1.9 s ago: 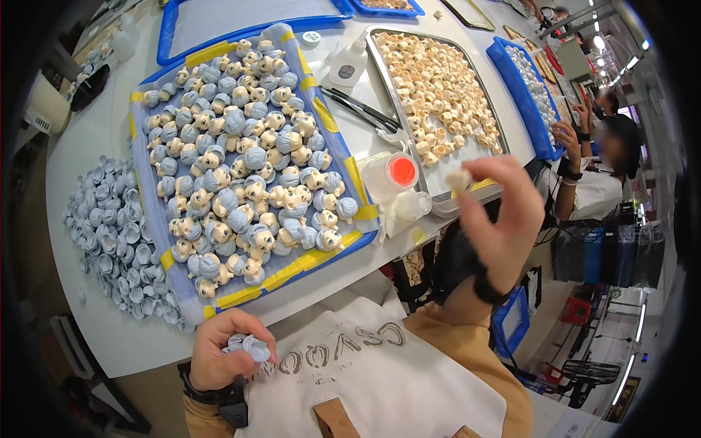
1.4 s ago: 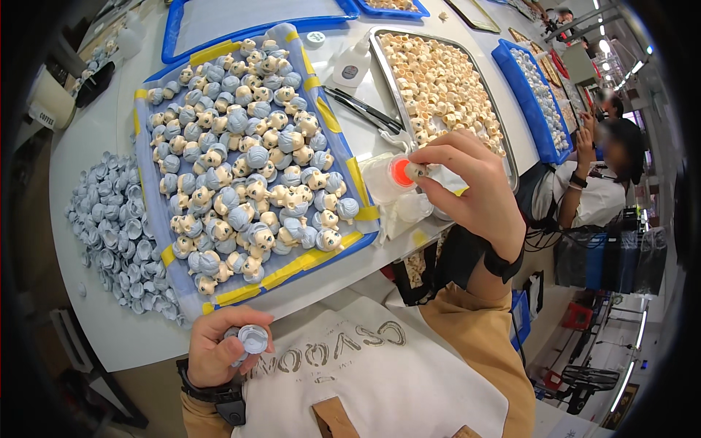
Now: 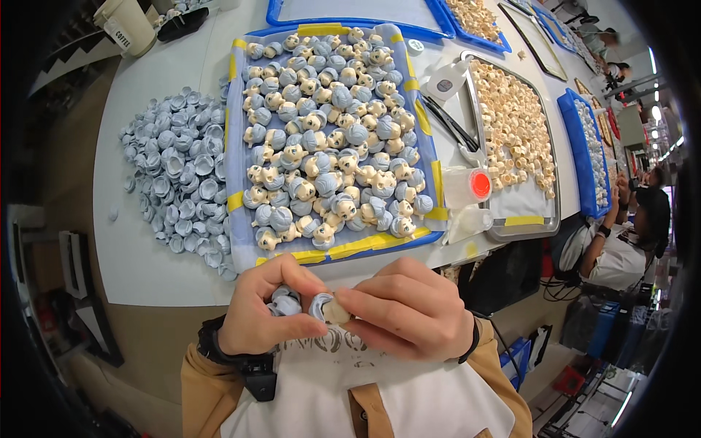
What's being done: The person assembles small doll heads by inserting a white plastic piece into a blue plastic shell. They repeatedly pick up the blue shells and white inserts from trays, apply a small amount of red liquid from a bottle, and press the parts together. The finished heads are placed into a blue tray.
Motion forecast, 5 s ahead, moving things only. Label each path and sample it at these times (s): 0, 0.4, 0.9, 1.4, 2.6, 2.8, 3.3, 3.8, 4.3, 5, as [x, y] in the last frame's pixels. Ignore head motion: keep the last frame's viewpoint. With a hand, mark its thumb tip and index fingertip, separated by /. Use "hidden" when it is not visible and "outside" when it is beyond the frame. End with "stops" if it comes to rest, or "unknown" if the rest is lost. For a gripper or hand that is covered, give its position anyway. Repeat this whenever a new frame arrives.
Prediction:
white doll face piece: hidden hidden hidden hidden hidden hidden [536, 181] [344, 316] [499, 186] [495, 190]
handful of blue shells: [285, 302] [286, 312] [288, 305] [295, 296] [250, 321] [267, 300] [298, 306] [309, 315] [296, 306] [297, 300]
blue plastic shell: hidden hidden hidden hidden hidden hidden [315, 290] [321, 320] [323, 311] [326, 307]
left hand: [329, 332]/[316, 292] [332, 344]/[319, 306] [323, 326]/[314, 298] [314, 287]/[335, 284] [229, 273]/[257, 302] [254, 249]/[275, 291] [301, 275]/[341, 281] [319, 317]/[339, 310] [315, 319]/[332, 296] [319, 322]/[330, 288]
right hand: [359, 318]/[345, 293] [362, 326]/[350, 305] [339, 337]/[335, 293] [316, 320]/[319, 259] [396, 245]/[411, 190] [537, 185]/[539, 172] [529, 215]/[528, 197] [359, 326]/[345, 318] [503, 198]/[507, 175] [496, 203]/[506, 185]

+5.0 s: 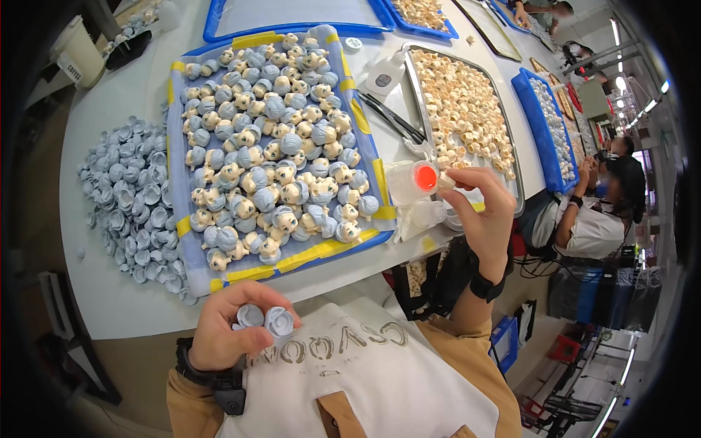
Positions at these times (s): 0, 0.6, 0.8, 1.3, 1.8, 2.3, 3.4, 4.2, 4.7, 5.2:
white doll face piece: [445, 182] [292, 329] [280, 324] hidden hidden hidden hidden hidden hidden hidden
white doll face piece: hidden hidden hidden hidden hidden [447, 237] [286, 325] [434, 180] [397, 274] [288, 320]
handful of blue shells: [250, 319] [253, 317] [252, 315] [201, 304] [236, 315] [264, 326] [264, 315] [244, 310] [252, 304] [252, 307]
blue plastic shell: hidden hidden hidden [203, 276] [241, 303] [272, 325] [270, 314] [263, 307] [280, 301] [282, 321]
left hand: [272, 338]/[283, 302] [286, 338]/[283, 298] [277, 325]/[272, 259] [176, 274]/[199, 235] [215, 285]/[254, 301] [271, 334]/[291, 319] [270, 324]/[289, 306] [253, 328]/[276, 286] [266, 314]/[284, 275] [266, 302]/[294, 313]
right hand: [448, 195]/[456, 176] [313, 335]/[300, 312] [295, 335]/[279, 304] [307, 246]/[309, 206] [520, 177]/[523, 169] [455, 248]/[451, 233] [308, 334]/[303, 322] [441, 189]/[442, 171] [401, 277]/[403, 255] [322, 327]/[289, 307]

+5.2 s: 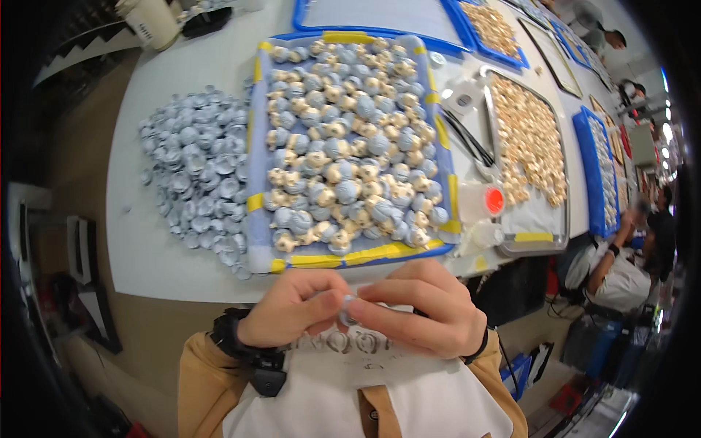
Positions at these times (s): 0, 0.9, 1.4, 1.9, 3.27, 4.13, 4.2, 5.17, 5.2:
white doll face piece: hidden hidden hidden [523, 203] [500, 204] [366, 311] [356, 310] stops
handful of blue shells: [319, 292] [318, 298] [316, 297] [329, 318] [303, 313] [310, 303] [305, 302] [298, 299] [298, 299]
blue plastic shell: hidden hidden [319, 295] [344, 307] [331, 314] [348, 304] [342, 303] stops
left hand: [337, 289]/[355, 305] [316, 292]/[338, 265] [304, 275]/[342, 277] [332, 301]/[369, 285] [319, 321]/[342, 299] [339, 316]/[349, 287] [335, 316]/[345, 291] [340, 315]/[340, 290] [340, 313]/[340, 289]
right hand: [381, 321]/[364, 296] [403, 236]/[417, 191] [526, 213]/[528, 201] [520, 211]/[527, 200] [507, 213]/[510, 198] [385, 319]/[380, 302] [376, 316]/[370, 301] [374, 313]/[373, 294] [376, 313]/[373, 292]

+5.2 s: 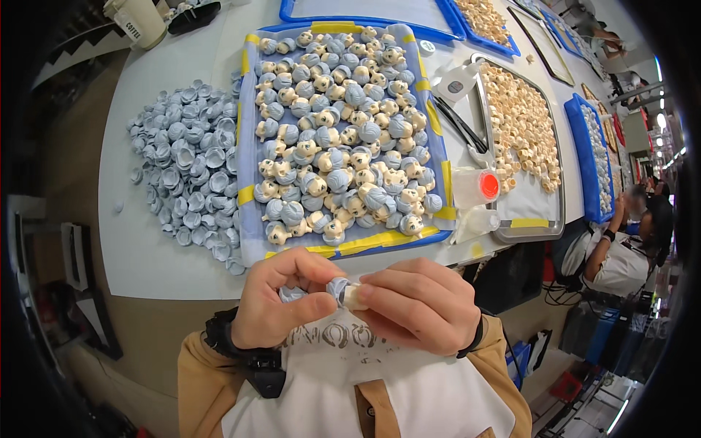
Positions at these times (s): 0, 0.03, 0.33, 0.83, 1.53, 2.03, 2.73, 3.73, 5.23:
white doll face piece: [355, 297] [355, 297] [337, 293] [431, 260] [431, 219] stops
white doll face piece: hidden hidden hidden hidden [509, 183] [504, 192] [492, 214] [500, 194] [344, 286]
blue plastic shell: [338, 291] [338, 291] [336, 303] [429, 259] hidden hidden hidden hidden hidden
blue plastic shell: hidden hidden hidden hidden [320, 291] [343, 302] [336, 295] [338, 281] [333, 281]
left hand: [335, 307]/[334, 282] [335, 305]/[334, 281] [330, 297]/[340, 260] [258, 271]/[284, 240] [315, 303]/[336, 284] [334, 319]/[344, 290] [319, 292]/[344, 282] [327, 298]/[338, 258] [334, 300]/[333, 252]
right hand: [371, 303]/[368, 283] [372, 304]/[368, 282] [360, 316]/[353, 281] [402, 274]/[429, 235] [513, 194]/[514, 178] [390, 323]/[394, 302] [488, 234]/[499, 211] [497, 207]/[510, 194] [349, 307]/[350, 261]

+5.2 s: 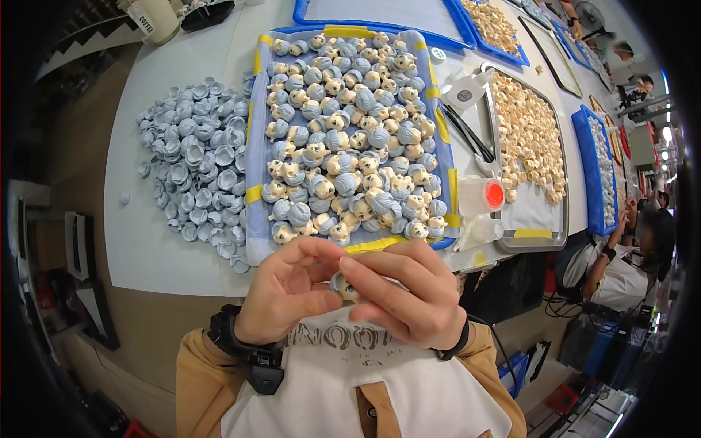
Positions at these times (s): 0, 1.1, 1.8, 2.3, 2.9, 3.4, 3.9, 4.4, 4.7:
blue plastic shell: [337, 283] [361, 292] hidden hidden hidden hidden hidden hidden hidden
handful of blue shells: hidden hidden hidden [148, 154] [152, 140] [152, 142] [98, 134] [341, 318] [349, 310]
left hand: [337, 302]/[338, 254] [336, 284]/[344, 262] [125, 245]/[99, 205] [154, 170]/[136, 121] [156, 156]/[152, 126] [154, 147]/[156, 134] [107, 137]/[112, 130] [345, 322]/[359, 321] [369, 326]/[373, 326]
right hand: [351, 309]/[355, 264] [344, 303]/[361, 267] [417, 230]/[427, 174] [415, 234]/[424, 182] [410, 238]/[418, 189] [410, 239]/[414, 193] [470, 244]/[489, 208] [513, 208]/[517, 191] [524, 201]/[527, 187]

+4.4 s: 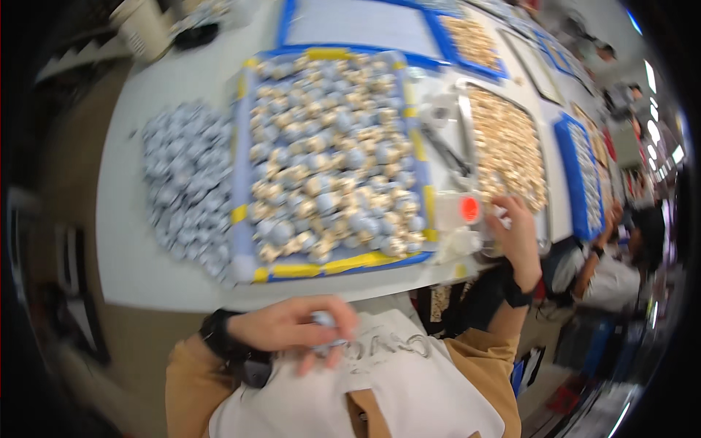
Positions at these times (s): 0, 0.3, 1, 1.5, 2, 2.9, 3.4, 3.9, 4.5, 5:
white doll face piece: hidden hidden [343, 310] [388, 297] [489, 214] [432, 292] [340, 326] [321, 308] [365, 234] hidden
handful of blue shells: [325, 332] [334, 325] [314, 314] [311, 307] [307, 298] [309, 296] [290, 312] [287, 300] [287, 318] [312, 321]
blue plastic shell: hidden hidden hidden [317, 304] [322, 301] [331, 300] [328, 321] [314, 306] hidden hidden
left hand: [329, 335]/[343, 334] [352, 339]/[357, 339] [336, 328]/[345, 321] [298, 284]/[331, 301] [312, 298]/[333, 295] [317, 303]/[332, 287] [328, 336]/[325, 311] [308, 301]/[317, 305] [291, 307]/[310, 310] [315, 320]/[341, 300]
right hand: [494, 219]/[498, 203] [505, 212]/[507, 198] [358, 327]/[336, 316] [389, 311]/[397, 286] [493, 224]/[494, 204] [431, 292]/[442, 272] [366, 333]/[352, 313] [336, 324]/[330, 293] [352, 279]/[356, 239] [489, 216]/[486, 197]

